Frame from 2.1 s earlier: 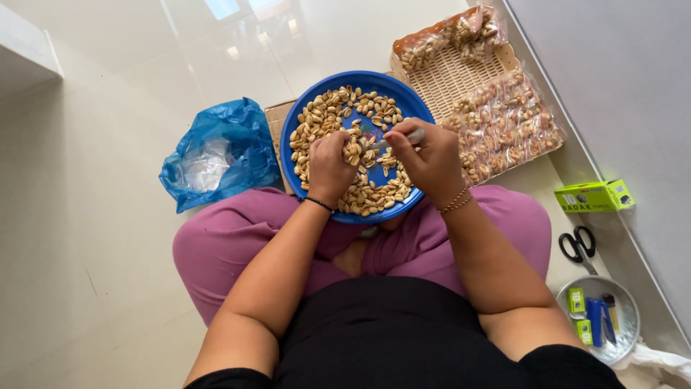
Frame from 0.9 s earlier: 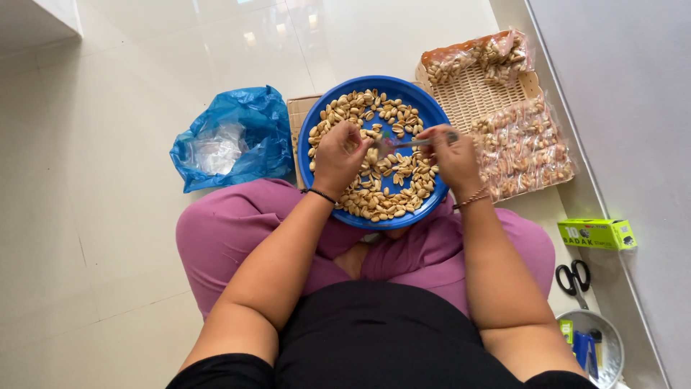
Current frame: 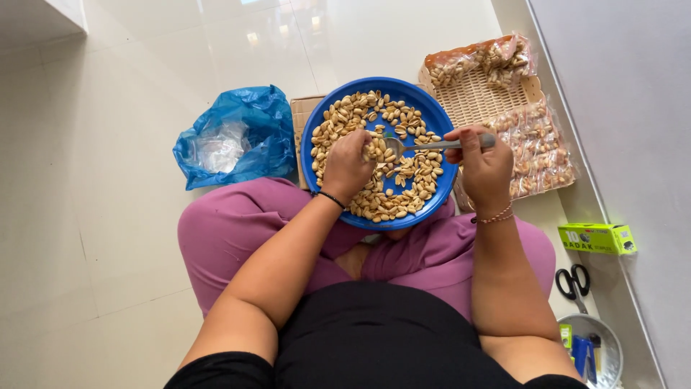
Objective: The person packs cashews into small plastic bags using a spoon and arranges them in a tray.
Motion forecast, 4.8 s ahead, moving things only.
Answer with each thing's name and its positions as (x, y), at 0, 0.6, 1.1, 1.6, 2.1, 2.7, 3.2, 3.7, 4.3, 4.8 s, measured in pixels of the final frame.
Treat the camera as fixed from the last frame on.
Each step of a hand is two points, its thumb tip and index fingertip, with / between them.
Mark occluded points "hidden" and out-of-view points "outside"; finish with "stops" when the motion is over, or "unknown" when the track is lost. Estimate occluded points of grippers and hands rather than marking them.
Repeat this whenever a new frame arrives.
metal spoon: (428, 146) (424, 150) (419, 147) (434, 155) (417, 175) hidden hidden hidden hidden hidden
small clear plastic bag: (373, 148) (375, 150) (370, 151) (363, 142) (368, 146) (390, 154) (392, 156) (392, 158) (388, 162) (388, 168)
left hand: (372, 155)/(369, 145) (371, 159)/(370, 144) (376, 158)/(370, 141) (379, 146)/(376, 133) (376, 148)/(383, 135) (400, 174)/(400, 146) (398, 170)/(399, 159) (406, 182)/(402, 146) (398, 172)/(404, 152) (408, 186)/(407, 164)
right hand: (468, 126)/(449, 138) (453, 135)/(441, 147) (452, 136)/(442, 146) (469, 136)/(461, 144) (438, 171)/(441, 161) (401, 156)/(404, 155) (403, 158)/(409, 157) (397, 162)/(401, 159) (394, 170)/(398, 160) (395, 172)/(397, 168)

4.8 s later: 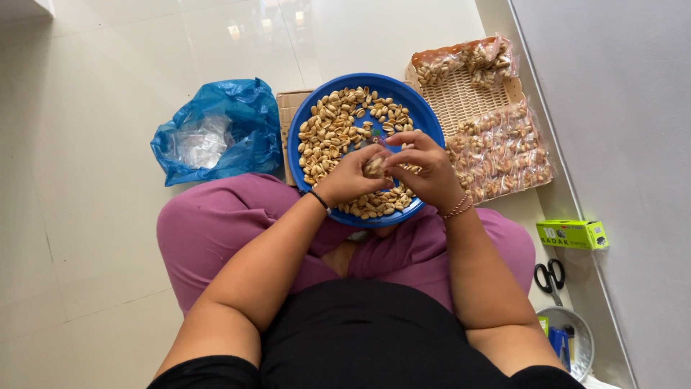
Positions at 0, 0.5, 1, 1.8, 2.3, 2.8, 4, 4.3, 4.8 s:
metal spoon: hidden (393, 168) (410, 153) (418, 135) (424, 144) (424, 146) (402, 159) (379, 181) (379, 181)
small clear plastic bag: (376, 164) (337, 133) (333, 134) (336, 136) (357, 148) (367, 152) (345, 142) (352, 149) (375, 148)
left hand: (396, 182)/(394, 161) (363, 136)/(356, 131) (356, 129)/(343, 131) (357, 129)/(342, 130) (354, 142)/(355, 142) (367, 155)/(360, 147) (374, 155)/(362, 143) (379, 163)/(371, 150) (383, 163)/(383, 147)
right hand: (383, 169)/(386, 164) (412, 186)/(422, 184) (440, 154)/(435, 150) (469, 121)/(451, 125) (478, 119)/(459, 134) (473, 123)/(452, 136) (431, 172)/(424, 159) (413, 177)/(405, 163) (385, 155)/(384, 151)

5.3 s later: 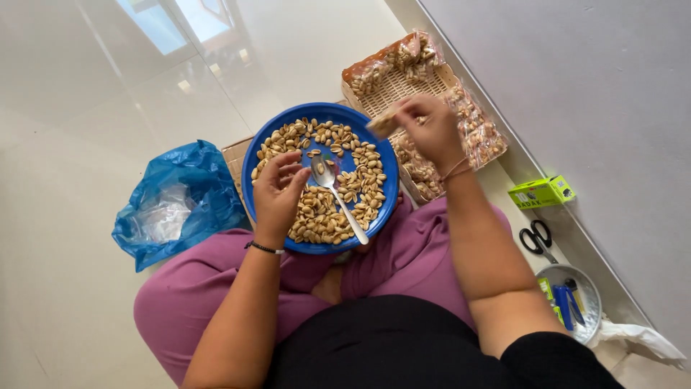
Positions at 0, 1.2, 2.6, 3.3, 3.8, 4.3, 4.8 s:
small clear plastic bag: (384, 122) (420, 121) hidden hidden hidden hidden hidden
small clear plastic bag: hidden hidden hidden (250, 179) (318, 172) stops
left hand: (308, 170)/(298, 153) (265, 155)/(264, 148) (196, 194)/(194, 194) (240, 156)/(224, 144) (308, 162)/(304, 154) (302, 172)/(308, 163) (312, 176)/(311, 171)
right hand: (395, 115)/(399, 119) (414, 118)/(420, 113) (385, 365)/(411, 355) (317, 194)/(306, 180) (329, 164)/(329, 162) (338, 158)/(333, 157) (331, 160)/(332, 155)

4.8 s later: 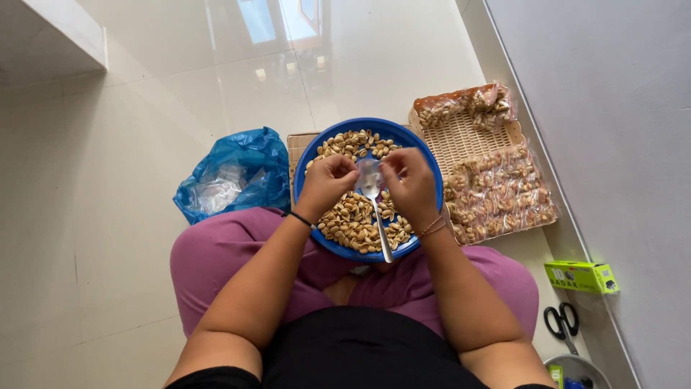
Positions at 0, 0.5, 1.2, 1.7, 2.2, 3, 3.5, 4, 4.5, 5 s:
metal spoon: (378, 217) (378, 217) (378, 217) (378, 217) (378, 217) (378, 213) (387, 199) (417, 168) (391, 153) (424, 166)
small clear plastic bag: (368, 174) (361, 168) (361, 175) (358, 188) (361, 190) (329, 160) (323, 159) (319, 158) (323, 154) (337, 161)
left hand: (359, 174)/(359, 169) (362, 174)/(363, 170) (352, 181)/(355, 173) (364, 195)/(373, 170) (372, 193)/(369, 181) (353, 160)/(337, 165) (345, 158)/(337, 153) (343, 155)/(331, 155) (344, 154)/(333, 155) (357, 163)/(343, 164)
right hand: (382, 164)/(385, 160) (356, 180)/(362, 176) (364, 185)/(360, 190) (367, 188)/(358, 184) (375, 191)/(366, 193) (375, 232)/(393, 227) (410, 206)/(398, 206) (445, 160)/(437, 163) (412, 150)/(403, 150) (456, 155)/(441, 159)

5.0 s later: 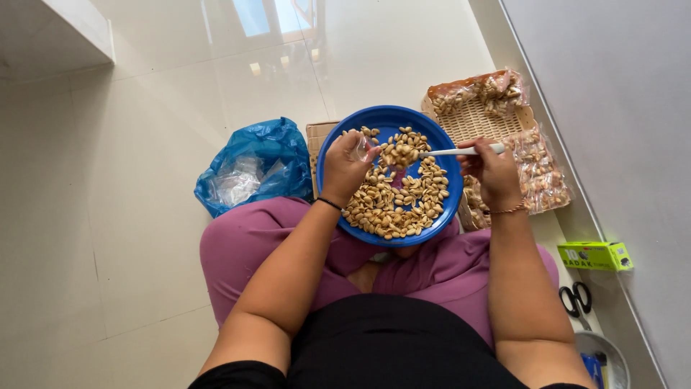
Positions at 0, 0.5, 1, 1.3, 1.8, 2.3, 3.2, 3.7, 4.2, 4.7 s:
metal spoon: (443, 152) (457, 148) (433, 150) (428, 153) (430, 151) (434, 152) (420, 167) (420, 168) (487, 161) (424, 187)
small clear plastic bag: (362, 148) (379, 156) (391, 164) (393, 165) (393, 164) (391, 166) (388, 169) (386, 170) (382, 161) (375, 161)
left hand: (382, 149)/(368, 151) (387, 158)/(381, 158) (407, 173)/(393, 158) (405, 172)/(393, 160) (405, 171)/(395, 159) (410, 172)/(394, 159) (405, 172)/(399, 159) (403, 171)/(397, 156) (391, 164)/(390, 128) (397, 163)/(377, 114)
right hand: (478, 140)/(462, 144) (494, 128)/(478, 136) (451, 131)/(446, 138) (440, 135)/(440, 146) (444, 139)/(447, 144) (451, 139)/(451, 145) (428, 161)/(432, 161) (434, 162)/(434, 162) (503, 152)/(499, 154) (442, 174)/(432, 179)

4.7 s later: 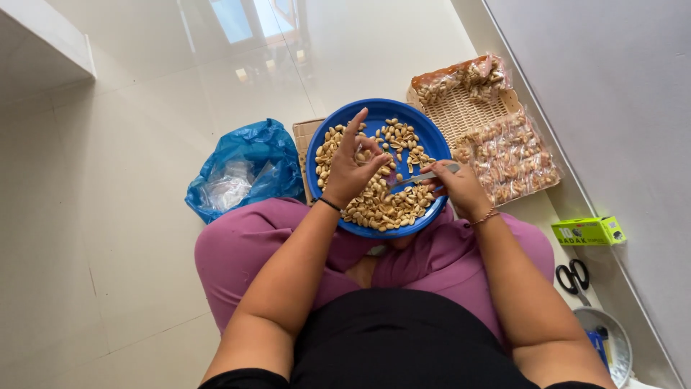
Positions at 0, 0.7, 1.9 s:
metal spoon: (416, 178) (449, 139) (424, 154)
small clear plastic bag: (365, 156) (380, 159) (377, 159)
left hand: (387, 156)/(362, 109) (386, 160)/(380, 123) (388, 161)/(381, 123)
right hand: (433, 164)/(423, 170) (482, 115)/(472, 125) (443, 145)/(436, 149)

